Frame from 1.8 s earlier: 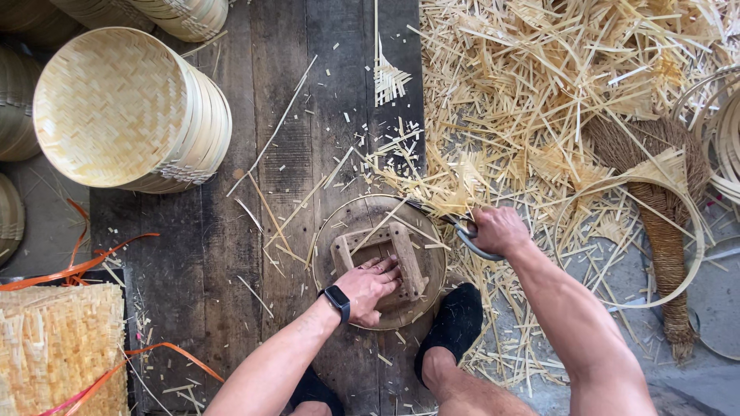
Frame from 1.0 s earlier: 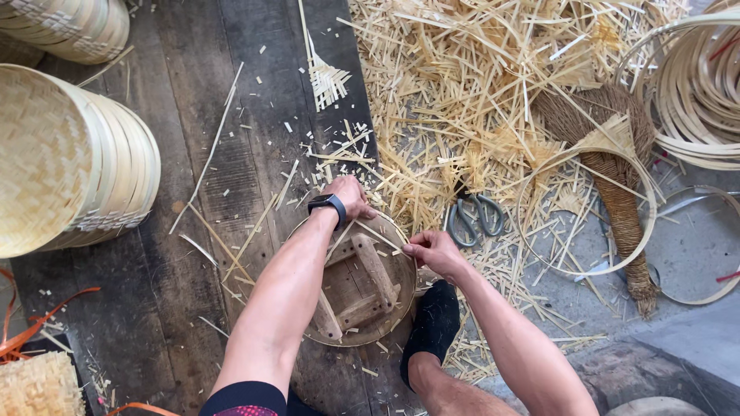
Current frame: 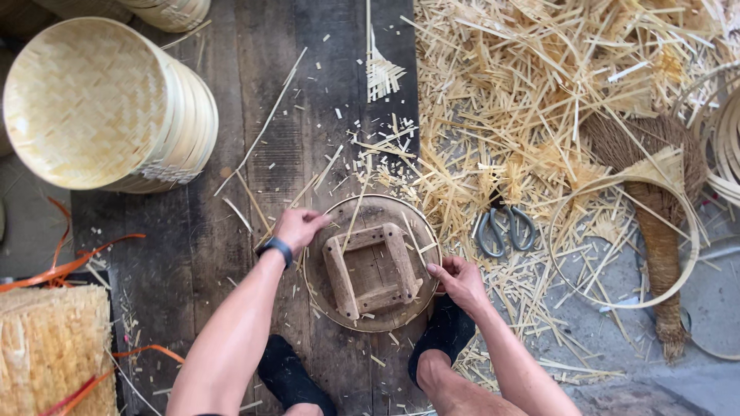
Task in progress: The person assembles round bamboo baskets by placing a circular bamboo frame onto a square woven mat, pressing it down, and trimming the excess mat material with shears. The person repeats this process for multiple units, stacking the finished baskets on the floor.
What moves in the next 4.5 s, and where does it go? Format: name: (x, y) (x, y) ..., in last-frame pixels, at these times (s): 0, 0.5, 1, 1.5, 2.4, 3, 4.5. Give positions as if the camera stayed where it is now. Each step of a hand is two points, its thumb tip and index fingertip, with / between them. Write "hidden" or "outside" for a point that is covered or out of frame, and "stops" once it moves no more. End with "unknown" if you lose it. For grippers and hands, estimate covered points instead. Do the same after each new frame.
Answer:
round wooden stool mold: (372, 263) (372, 253) (368, 231) (368, 231) (426, 281) hidden (323, 227)
round woven bamboo basket: (372, 263) (372, 253) (369, 231) (368, 231) (330, 206) (337, 224) (6, 88)
left hand: (327, 221)/(318, 221) (313, 249)/(308, 262) (348, 288)/(341, 290) (329, 265)/(322, 266) (286, 209)/(289, 183) (257, 185)/(265, 209) (111, 153)/(119, 136)
right hand: (430, 267)/(435, 269) (432, 252)/(438, 250) (428, 254)/(431, 253) (420, 242)/(431, 231) (503, 265)/(474, 235) (427, 254)/(402, 256) (412, 270)/(417, 280)

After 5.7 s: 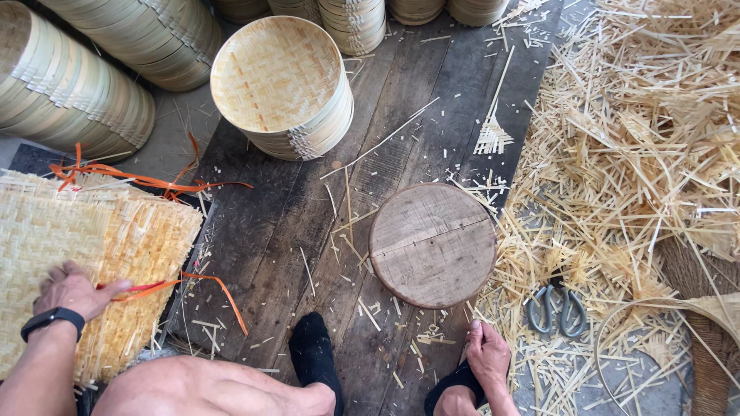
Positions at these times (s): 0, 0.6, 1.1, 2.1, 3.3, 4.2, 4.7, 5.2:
square woven bamboo mat: (52, 266) (47, 274) (26, 271) (140, 238) (440, 254) (467, 253) (445, 247) (430, 254)
square woven bamboo mat: hidden hidden hidden (179, 239) (241, 230) stops
left hand: (130, 282)/(63, 259) (112, 280)/(87, 283) (109, 271)/(90, 261) (135, 201)/(138, 199) (381, 239)/(371, 229) (413, 264)/(408, 272) (388, 237)/(378, 237) (381, 241)/(373, 230)
right hand: (475, 322)/(471, 330) (481, 323)/(474, 326) (487, 318)/(481, 319) (486, 309)/(481, 310) (500, 284)/(503, 284) (434, 279)/(443, 249) (436, 282)/(446, 250) (604, 348)/(630, 352)

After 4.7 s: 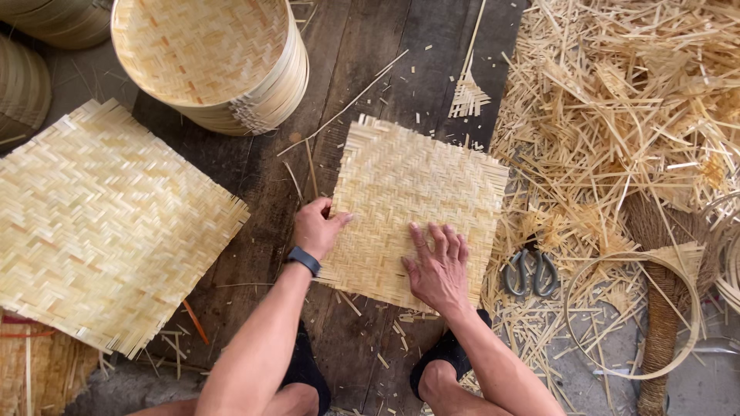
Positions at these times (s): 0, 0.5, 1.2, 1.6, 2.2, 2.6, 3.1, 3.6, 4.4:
square woven bamboo mat: (410, 215) (393, 220) (416, 221) stops
thin bamboo hoop: (632, 315) (632, 315) (703, 309) (507, 235) (464, 222) (477, 217) (419, 216) (409, 217) (408, 218)
left hand: (349, 214)/(337, 215) (340, 217)/(330, 204) (427, 211)/(408, 172) (387, 175)/(414, 195) (351, 193)/(370, 215) (360, 227)/(374, 262) (337, 195)/(343, 191) (343, 210)/(336, 200) (342, 214)/(334, 207)
right hand: (405, 260)/(413, 225) (564, 297)/(587, 297) outside/(721, 359) (672, 233)/(624, 243) (600, 228)/(554, 232) (600, 226)/(564, 235) (502, 229)/(507, 221) (478, 233)/(483, 226) (479, 235)/(483, 231)

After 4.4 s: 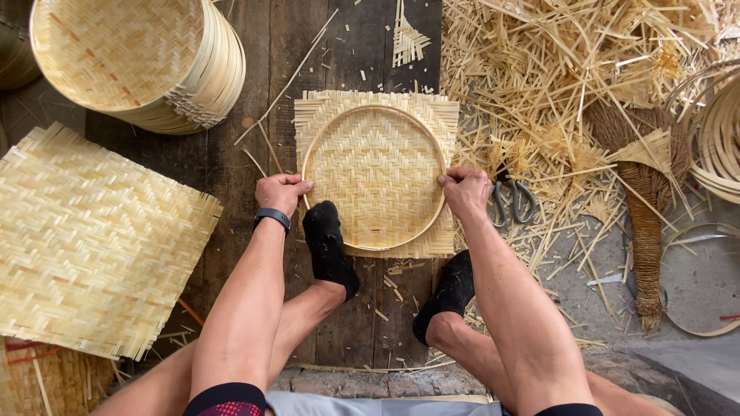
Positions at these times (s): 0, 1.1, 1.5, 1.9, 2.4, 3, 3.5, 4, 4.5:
square woven bamboo mat: (375, 174) (383, 161) (384, 163) (378, 176) (382, 180) (381, 170) (379, 185) stops
thin bamboo hoop: (373, 177) (386, 174) (385, 179) (379, 189) (381, 190) (382, 182) (381, 193) stops
left hand: (308, 183)/(300, 179) (377, 115)/(369, 101) (372, 109)/(371, 105) (366, 115)/(358, 133) (372, 114)/(365, 124) (333, 108)/(317, 92) (313, 164)/(310, 182) (307, 176)/(314, 192) (306, 176)/(313, 190)
right hand: (442, 178)/(447, 174) (350, 244)/(353, 200) (361, 203)/(361, 177) (388, 113)/(388, 117) (433, 124)/(429, 151) (341, 98)/(348, 109) (317, 135)/(354, 141) (303, 151)/(339, 150) (300, 151)/(332, 149)

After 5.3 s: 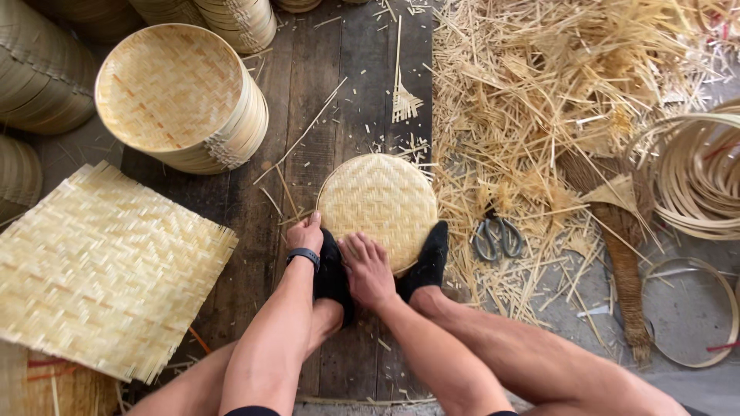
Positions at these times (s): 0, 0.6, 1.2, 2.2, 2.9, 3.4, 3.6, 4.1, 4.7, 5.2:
metal shears with grey handles: (495, 233) (495, 233) (495, 233) (495, 233) (485, 241) (490, 266) (460, 236) (447, 219) (459, 226) (455, 227)
round wooden stool mold: hidden hidden (394, 203) (378, 239) (378, 242) (379, 237) (385, 234) (386, 234) (376, 232) (376, 237)
square woven bamboo mat: (377, 214) (375, 210) (395, 227) (378, 241) (380, 244) (381, 237) (386, 234) (386, 234) (376, 235) (376, 237)
thin bamboo hoop: (377, 216) (375, 212) (395, 227) (378, 241) (379, 244) (379, 237) (385, 234) (386, 234) (376, 234) (376, 237)
left hand: (316, 213)/(316, 225) (317, 207)/(310, 213) (291, 183)/(323, 192) (361, 239)/(331, 210) (422, 239)/(379, 207) (418, 249)/(394, 205) (418, 261)/(409, 213) (418, 264)/(410, 214) (378, 266)/(413, 233) (415, 252)/(389, 222)
right hand: (348, 269)/(342, 246) (442, 219)/(451, 220) (480, 195)/(452, 198) (396, 230)/(408, 193) (479, 264)/(498, 251) (477, 274)/(495, 263) (461, 247)/(479, 240) (450, 229)/(466, 217) (466, 229)/(475, 228) (455, 236)/(470, 237)

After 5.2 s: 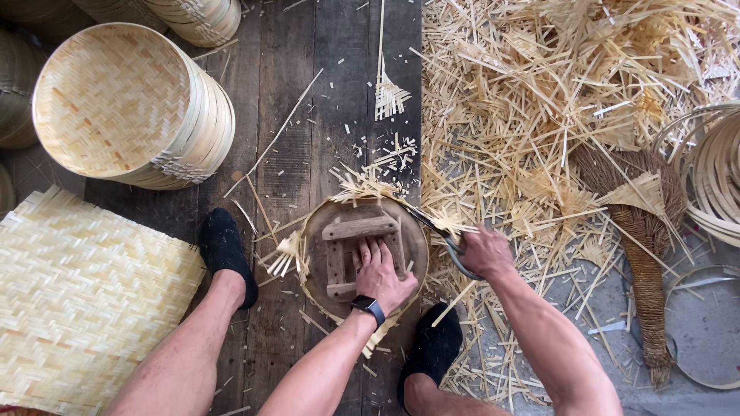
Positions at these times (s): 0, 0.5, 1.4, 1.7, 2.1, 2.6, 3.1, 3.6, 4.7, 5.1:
metal shears with grey handles: (451, 240) (456, 238) (452, 233) (433, 222) (442, 228) (443, 227) (438, 224) (432, 223) stops
left hand: (406, 272)/(377, 240) (400, 294)/(385, 246) (373, 313)/(385, 265) (375, 314)/(388, 265) (413, 267)/(371, 234) (402, 280)/(378, 233) (393, 293)/(386, 240) (381, 305)/(392, 251) (404, 295)/(383, 243) (397, 310)/(389, 252)
right hand: (452, 250)/(469, 249) (458, 246)/(475, 246) (458, 239)/(470, 232) (439, 229)/(455, 209) (443, 240)/(463, 221) (441, 235)/(461, 211) (437, 227)/(455, 209) (436, 228)/(453, 206) (447, 243)/(456, 216) (443, 241)/(456, 213)

